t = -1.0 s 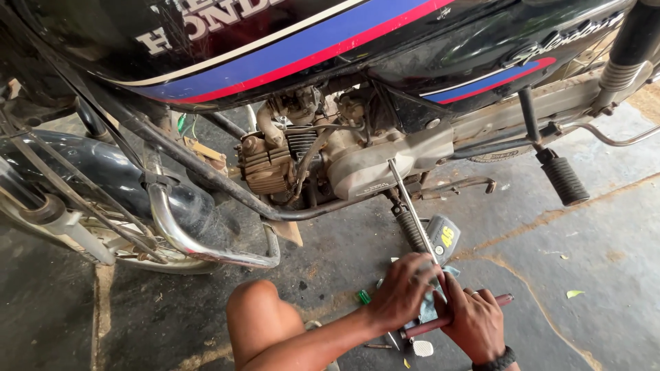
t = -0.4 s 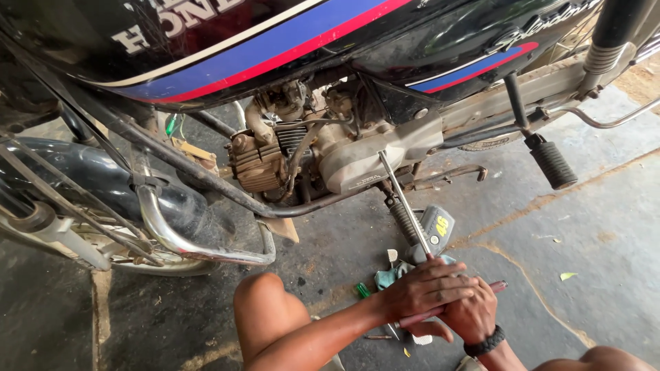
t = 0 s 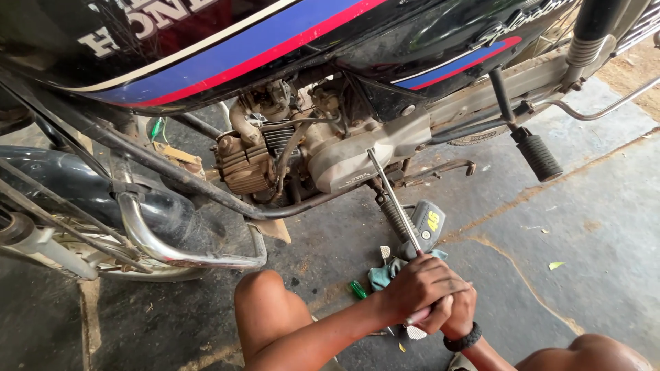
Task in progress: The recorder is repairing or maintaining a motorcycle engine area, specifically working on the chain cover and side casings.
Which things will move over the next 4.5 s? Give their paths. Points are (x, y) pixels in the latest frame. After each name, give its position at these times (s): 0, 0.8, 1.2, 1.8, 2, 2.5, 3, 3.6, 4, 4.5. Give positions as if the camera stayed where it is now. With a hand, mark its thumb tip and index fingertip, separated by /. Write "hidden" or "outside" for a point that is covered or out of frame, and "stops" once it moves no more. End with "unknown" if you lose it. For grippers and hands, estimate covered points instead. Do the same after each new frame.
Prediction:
left hand: (446, 297)/(466, 284) (446, 304)/(467, 295) (451, 305)/(468, 295) (462, 306)/(463, 300) (456, 304)/(458, 296) (445, 307)/(414, 258) (433, 354)/(412, 255) (470, 329)/(461, 318) (491, 317)/(477, 319) (488, 323)/(490, 313)
right hand: (429, 288)/(431, 272) (415, 298)/(420, 274) (420, 295)/(425, 288) (425, 292)/(428, 286) (421, 287)/(424, 269) (431, 313)/(431, 281) (425, 271)/(430, 283) (411, 292)/(421, 290) (442, 271)/(439, 278) (483, 299)/(475, 308)

